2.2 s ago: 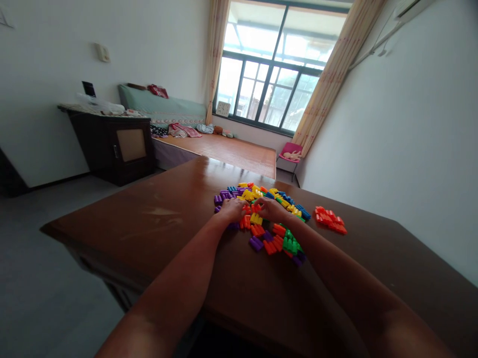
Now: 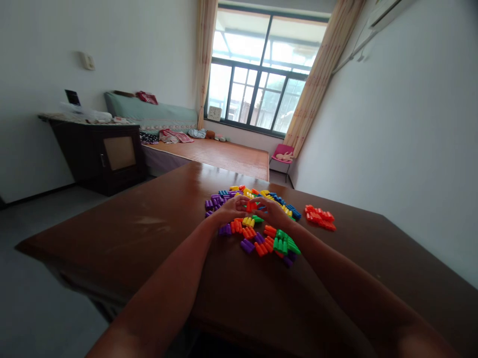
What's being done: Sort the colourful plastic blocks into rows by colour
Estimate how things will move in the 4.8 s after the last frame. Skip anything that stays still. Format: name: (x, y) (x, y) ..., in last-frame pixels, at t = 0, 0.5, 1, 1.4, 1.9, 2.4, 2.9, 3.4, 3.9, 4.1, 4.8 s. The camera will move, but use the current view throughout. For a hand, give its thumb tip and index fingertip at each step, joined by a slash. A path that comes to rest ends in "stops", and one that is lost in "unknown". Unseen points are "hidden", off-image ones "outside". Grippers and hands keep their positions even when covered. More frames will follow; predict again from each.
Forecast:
orange block: (252, 206) (342, 213) (335, 220) hidden hidden hidden hidden hidden hidden hidden hidden
orange block: hidden hidden hidden hidden hidden (242, 188) (255, 200) (238, 203) stops
orange block: hidden hidden hidden hidden hidden hidden hidden hidden hidden (265, 207) (316, 203)
left hand: (252, 216)/(251, 203) (250, 203)/(246, 200) (232, 194)/(230, 191) (231, 206)/(231, 203) (227, 203)/(229, 202) (227, 203)/(230, 204) (229, 202)/(231, 202) (239, 209)/(241, 197) stops
right hand: (253, 214)/(249, 203) (336, 213)/(339, 211) (341, 221)/(339, 216) (279, 198)/(276, 192) (247, 191)/(248, 196) (236, 193)/(237, 188) (254, 196)/(254, 196) (257, 205)/(257, 200) (270, 217)/(262, 210) (269, 213)/(262, 205) (316, 206)/(314, 200)

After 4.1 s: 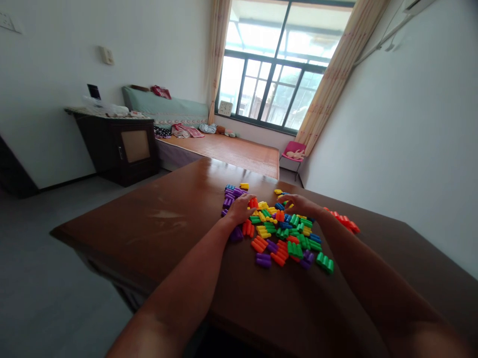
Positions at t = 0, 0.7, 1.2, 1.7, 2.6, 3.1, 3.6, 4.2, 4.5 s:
orange block: (253, 203) (253, 204) (254, 204) (267, 207) (357, 223) (348, 225) hidden hidden hidden
orange block: (280, 207) (335, 206) (356, 220) hidden hidden hidden hidden hidden hidden
left hand: (254, 210)/(257, 198) (255, 209)/(256, 199) (256, 210)/(257, 200) (266, 214)/(268, 203) (266, 211)/(267, 207) (262, 207)/(263, 204) (285, 263)/(291, 254) (269, 226)/(269, 228) (269, 228)/(271, 228)
right hand: (284, 214)/(277, 205) (334, 209)/(332, 202) (355, 222)/(353, 219) (331, 208)/(326, 204) (351, 220)/(353, 215) (346, 227)/(344, 219) (311, 236)/(316, 238) (282, 223)/(275, 216) (285, 223)/(280, 221)

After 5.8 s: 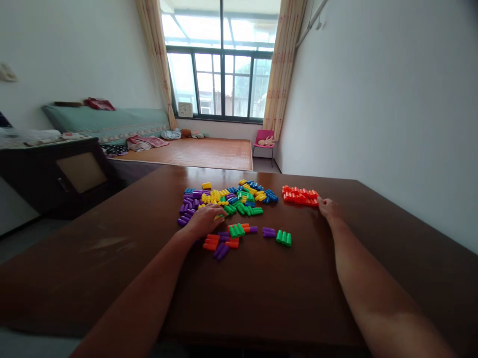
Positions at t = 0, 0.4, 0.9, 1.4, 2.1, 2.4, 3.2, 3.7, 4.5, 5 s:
orange block: (245, 228) (245, 228) (246, 224) (244, 218) (247, 216) stops
orange block: hidden hidden hidden hidden (223, 212) (221, 214) (256, 200) (313, 196) (312, 197) hidden
left hand: (224, 218)/(227, 218) (206, 211)/(209, 211) (210, 226)/(217, 220) (207, 230)/(215, 221) (221, 209)/(223, 205) (213, 231)/(214, 222) (227, 215)/(238, 204) (225, 212)/(231, 210) (220, 215)/(223, 210) (225, 218)/(228, 211)
right hand: (318, 199)/(321, 206) (293, 191)/(292, 191) (247, 231)/(241, 224) (251, 221)/(249, 216) (246, 220)/(246, 213) (248, 216)/(245, 210) (260, 200)/(262, 199) (310, 197)/(317, 200) (316, 194)/(317, 193) (255, 207)/(253, 205)

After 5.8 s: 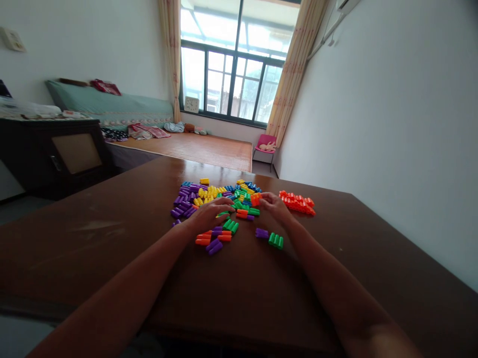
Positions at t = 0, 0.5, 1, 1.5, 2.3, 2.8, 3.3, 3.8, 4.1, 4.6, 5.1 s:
orange block: (255, 200) (294, 199) hidden hidden hidden hidden hidden hidden hidden hidden hidden
orange block: (203, 240) (203, 240) (203, 240) (203, 240) (222, 220) (228, 214) (307, 199) hidden hidden hidden hidden
orange block: (225, 237) (225, 237) (225, 237) (225, 237) (234, 234) (229, 229) (229, 229) (229, 232) (230, 218) (237, 211) (285, 190)
purple block: (217, 231) (217, 231) (217, 231) (217, 231) (234, 221) (230, 221) (226, 220) hidden hidden hidden (220, 207)
left hand: (229, 215)/(236, 213) (222, 208)/(227, 210) (193, 193)/(197, 190) (202, 215)/(206, 211) (218, 230)/(227, 217) (228, 225)/(235, 209) (226, 218)/(229, 214) (229, 232)/(231, 222) (231, 226)/(235, 218) (233, 218)/(233, 215) (226, 212)/(226, 210)
right hand: (259, 201)/(259, 198) (293, 196)/(296, 198) (290, 195)/(291, 195) (259, 203)/(258, 202) (231, 228)/(231, 218) (232, 218)/(233, 213) (302, 194)/(307, 198) (291, 192)/(291, 193) (247, 209)/(246, 208) (238, 215)/(239, 208) (286, 192)/(288, 191)

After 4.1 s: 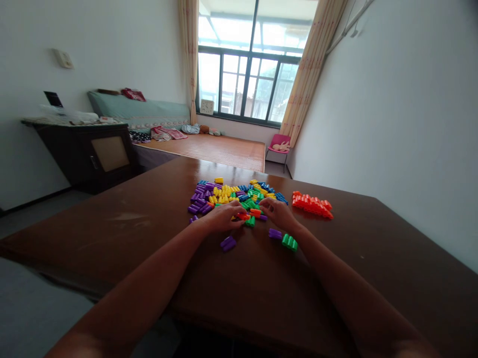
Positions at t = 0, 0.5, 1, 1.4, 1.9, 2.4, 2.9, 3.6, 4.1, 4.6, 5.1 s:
orange block: (243, 216) (251, 209) (300, 191) (329, 208) hidden hidden hidden hidden hidden hidden hidden
yellow block: hidden hidden hidden hidden hidden hidden hidden hidden (223, 207) (246, 212) (298, 215)
left hand: (244, 224)/(248, 217) (247, 217)/(246, 213) (239, 210)/(239, 208) (238, 212)/(237, 210) (245, 222)/(250, 219) (235, 214)/(235, 216) (213, 199)/(210, 193) (227, 203)/(223, 207) (224, 212)/(228, 204) (248, 221)/(256, 205) (240, 214)/(247, 210)
right hand: (260, 208)/(259, 207) (251, 213)/(252, 207) (300, 193)/(302, 192) (329, 204)/(332, 208) (332, 196)/(327, 195) (273, 207)/(270, 206) (275, 210)/(272, 205) (270, 213)/(265, 209) (269, 214)/(265, 209) (248, 215)/(248, 208) (297, 213)/(301, 214)

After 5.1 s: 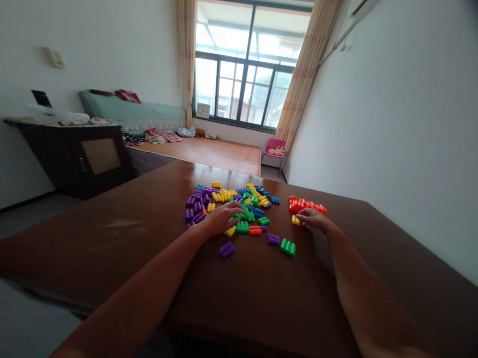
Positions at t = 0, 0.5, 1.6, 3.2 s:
left hand: (239, 220)/(246, 215) (238, 213)/(243, 213) (304, 212)/(303, 219) unknown
right hand: (295, 217)/(299, 219) (310, 217)/(311, 220) (313, 220)/(306, 217) (268, 211)/(263, 206)

